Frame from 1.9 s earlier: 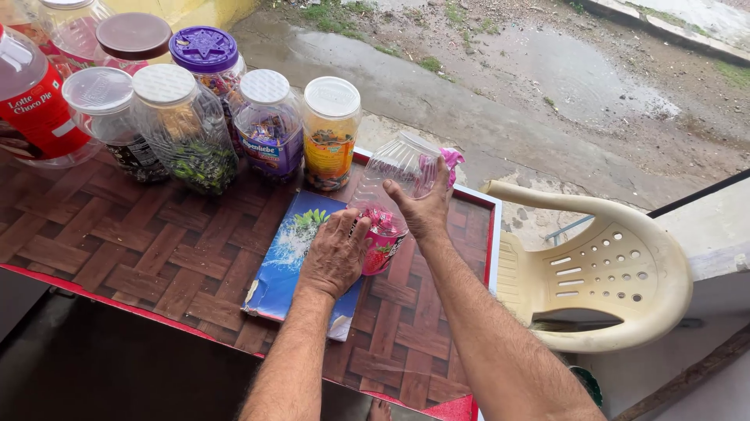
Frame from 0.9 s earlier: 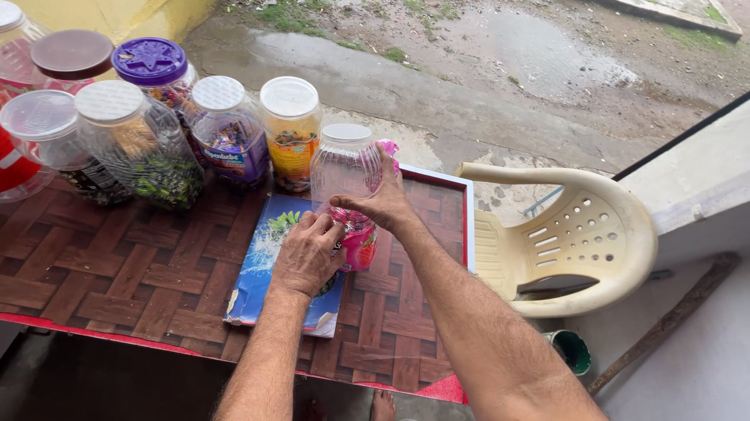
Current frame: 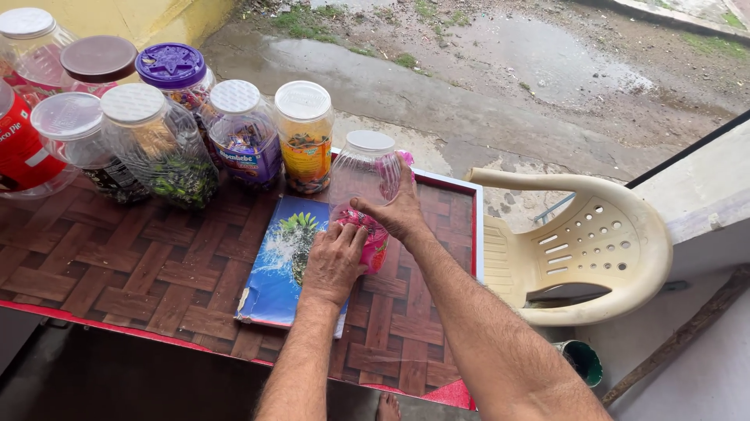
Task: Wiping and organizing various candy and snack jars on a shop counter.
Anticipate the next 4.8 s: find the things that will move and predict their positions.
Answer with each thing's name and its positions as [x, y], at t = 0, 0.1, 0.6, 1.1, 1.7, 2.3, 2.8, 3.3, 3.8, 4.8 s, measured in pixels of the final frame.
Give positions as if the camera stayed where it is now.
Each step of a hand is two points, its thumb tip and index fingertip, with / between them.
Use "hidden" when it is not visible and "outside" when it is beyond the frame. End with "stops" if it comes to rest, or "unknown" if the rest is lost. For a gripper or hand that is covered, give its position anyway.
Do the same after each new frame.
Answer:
clear white-lidded jar of pink candies: [364, 199] [365, 199] [357, 197] [307, 199] [274, 202] [254, 198] [234, 191] [213, 179] [238, 196] [218, 186]
pink and white cloth: [403, 161] [403, 159] [399, 164] [361, 189] [352, 211] [337, 257] [329, 253] [338, 253] [295, 193] [296, 282]
pink Juzt Jelly label sleeve: [370, 249] [371, 248] [367, 250] [338, 239] [315, 233] [294, 234] [283, 225] [262, 221] [270, 243] [256, 232]
left hand: [366, 274]/[363, 228] [368, 272]/[366, 229] [349, 207]/[328, 194] [317, 180]/[240, 163] [283, 179]/[184, 176] [260, 172]/[172, 169] [230, 164]/[152, 171] [208, 144]/[125, 137] [243, 167]/[168, 152] [219, 152]/[133, 135]
right hand: [351, 207]/[400, 152] [352, 207]/[399, 152] [341, 212]/[390, 153] [337, 212]/[351, 193] [327, 222]/[347, 203] [320, 221]/[324, 234] [306, 222]/[307, 221] [316, 237]/[333, 233] [306, 245]/[277, 200] [290, 243]/[291, 197]

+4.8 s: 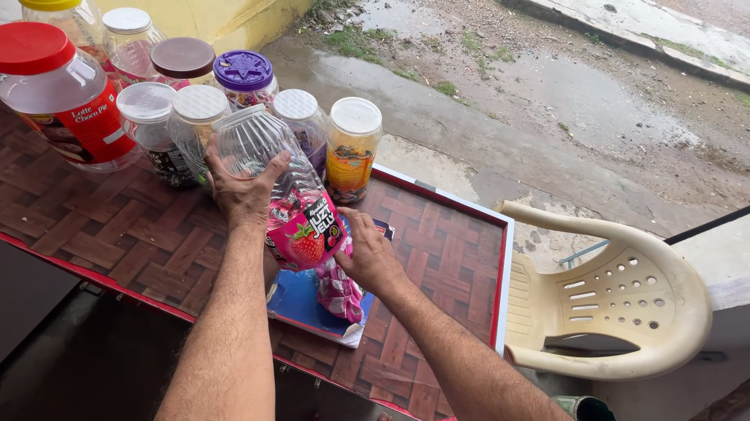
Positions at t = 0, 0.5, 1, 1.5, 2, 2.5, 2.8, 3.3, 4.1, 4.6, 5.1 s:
clear white-lidded jar of pink candies: [279, 187] [271, 185] [276, 185] [278, 187] [275, 184] [265, 179] [267, 179] [269, 167] [262, 158] [284, 174] [264, 165]
pink Juzt Jelly label sleeve: [305, 235] [294, 233] [295, 233] [295, 233] [298, 232] [293, 230] [293, 229] [301, 218] [302, 211] [311, 234] [300, 221]
left hand: [286, 157]/[215, 132] [281, 153]/[208, 130] [282, 153]/[221, 124] [288, 158]/[221, 131] [281, 155]/[218, 127] [262, 141]/[193, 127] [261, 142]/[197, 127] [269, 131]/[188, 115] [250, 118]/[175, 104] [279, 147]/[219, 110] [284, 132]/[175, 111]
right hand: [333, 250]/[341, 207] [339, 235]/[335, 218] [338, 233]/[344, 217] [344, 232]/[340, 229] [341, 227]/[347, 223] [331, 234]/[344, 240] [340, 235]/[348, 240] [295, 239]/[301, 259] [317, 231]/[316, 234] [357, 209]/[328, 228] [323, 215]/[321, 228]

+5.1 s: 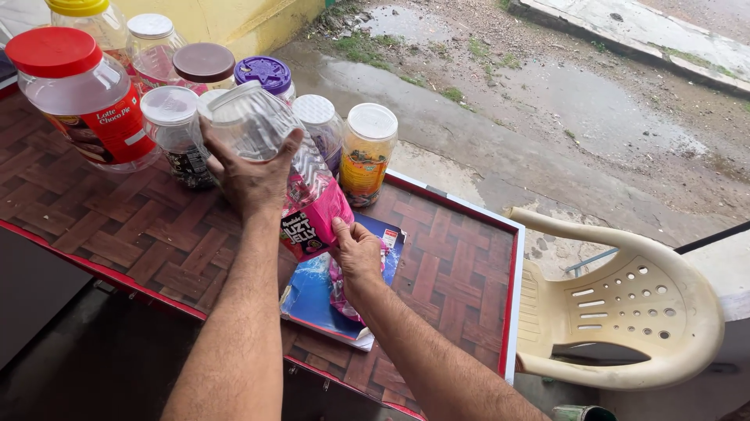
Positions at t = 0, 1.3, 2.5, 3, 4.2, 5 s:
clear white-lidded jar of pink candies: [281, 170] [270, 167] [261, 170] [247, 181] [250, 164] [257, 184]
pink Juzt Jelly label sleeve: [315, 225] [301, 230] [291, 245] [281, 261] [330, 250] [329, 217]
left hand: [302, 137]/[196, 115] [271, 133]/[194, 106] [268, 138]/[177, 107] [236, 152]/[160, 128] [248, 143]/[170, 106] [270, 180]/[191, 124]
right hand: [336, 219]/[334, 231] [338, 209]/[321, 216] [324, 204]/[307, 224] [317, 239]/[305, 246] [338, 224]/[347, 214] [303, 220]/[310, 202]

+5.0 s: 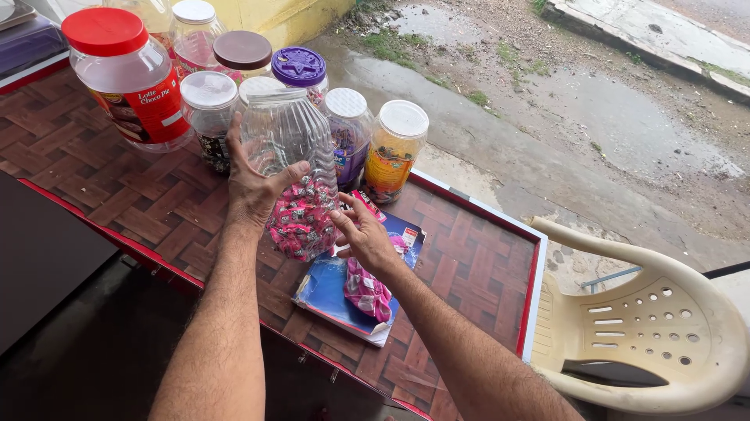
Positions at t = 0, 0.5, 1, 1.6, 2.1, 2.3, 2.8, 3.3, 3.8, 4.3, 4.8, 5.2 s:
clear white-lidded jar of pink candies: [293, 173] [287, 203] [281, 217] [288, 227] [294, 226] [291, 224] [284, 224] [287, 222] [233, 233] [204, 236] [207, 231] [205, 226]
pink and white cloth: [369, 288] [369, 288] [369, 288] [369, 288] [391, 269] [389, 257] [322, 271] [328, 277] [263, 222] [234, 210] [255, 230] [248, 225]
left hand: [306, 169]/[236, 111] [301, 207]/[243, 151] [304, 216]/[251, 171] [314, 218]/[250, 191] [316, 216]/[248, 195] [315, 215]/[246, 194] [309, 215]/[242, 193] [314, 216]/[247, 194] [246, 233]/[184, 210] [198, 231]/[149, 204] [175, 209]/[125, 167] [199, 184]/[146, 179]
right hand: [334, 212]/[340, 195] [313, 229]/[324, 205] [313, 253]/[323, 204] [336, 277]/[334, 221] [367, 305]/[345, 251] [377, 294]/[345, 254] [329, 263]/[330, 249] [350, 244]/[343, 239] [247, 239]/[260, 201] [248, 211]/[243, 191] [268, 212]/[265, 213] [260, 217]/[260, 209]

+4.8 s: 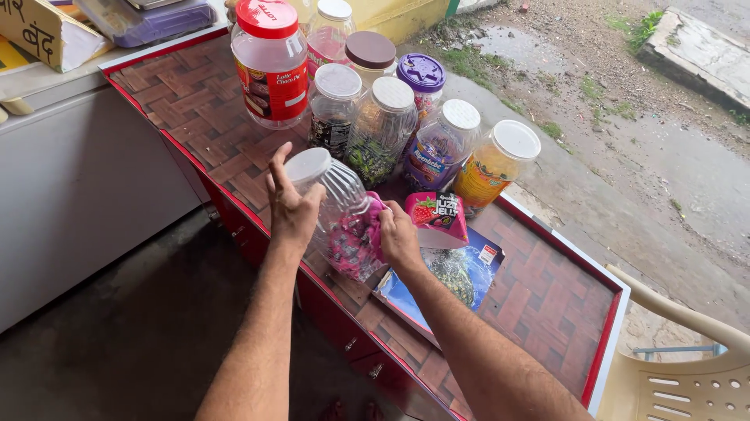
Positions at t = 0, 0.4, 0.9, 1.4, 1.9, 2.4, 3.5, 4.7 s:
clear white-lidded jar of pink candies: [337, 214] [341, 210] [348, 225] [352, 227] [345, 226] [338, 221] [323, 212] [306, 189]
pink and white cloth: [376, 222] [373, 217] [349, 165] [336, 157] [365, 168] [368, 255] [351, 229] [372, 218]
left hand: [319, 189]/[284, 142] [347, 171]/[304, 157] [348, 182]/[309, 159] [377, 197]/[308, 137] [348, 195]/[298, 138] [352, 181]/[292, 162] [335, 189]/[275, 157] [298, 167]/[236, 122]
right hand: [385, 208]/[378, 207] [380, 211]/[378, 203] [367, 163]/[352, 160] [333, 167]/[332, 159] [377, 183]/[366, 161] [374, 237]/[365, 223] [357, 202]/[340, 196] [359, 201]/[337, 210]

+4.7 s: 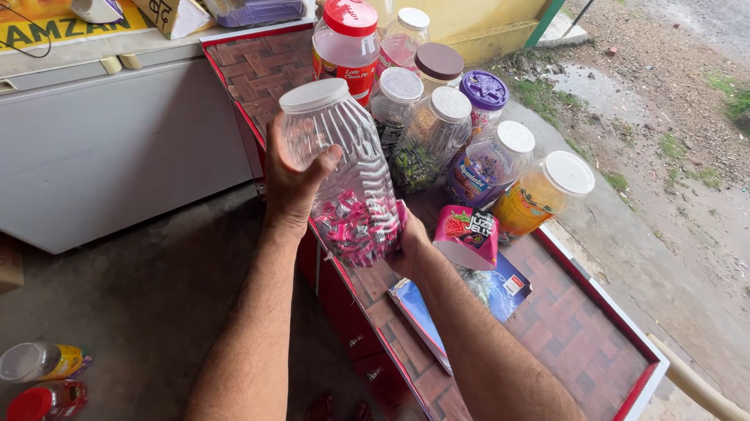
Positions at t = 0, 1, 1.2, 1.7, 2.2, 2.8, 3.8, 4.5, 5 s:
clear white-lidded jar of pink candies: [340, 175] [302, 181] [299, 187] [270, 225] [162, 267] [34, 281] outside outside outside
pink and white cloth: [400, 222] [361, 201] [351, 206] [313, 226] [224, 262] [107, 268] [17, 290] [18, 315] [26, 313]
left hand: [336, 152]/[293, 106] [333, 160]/[249, 140] [329, 165]/[243, 139] [298, 201]/[213, 177] [138, 239]/[97, 227] [26, 264]/outside outside [5, 336]/outside [3, 339]/outside
right hand: [389, 202]/[367, 207] [362, 229]/[368, 200] [351, 225]/[355, 194] [312, 210]/[315, 188] [201, 237]/[204, 210] [73, 263]/[73, 225] [9, 303]/[2, 276] [15, 326]/[6, 305] [31, 316]/[20, 301]

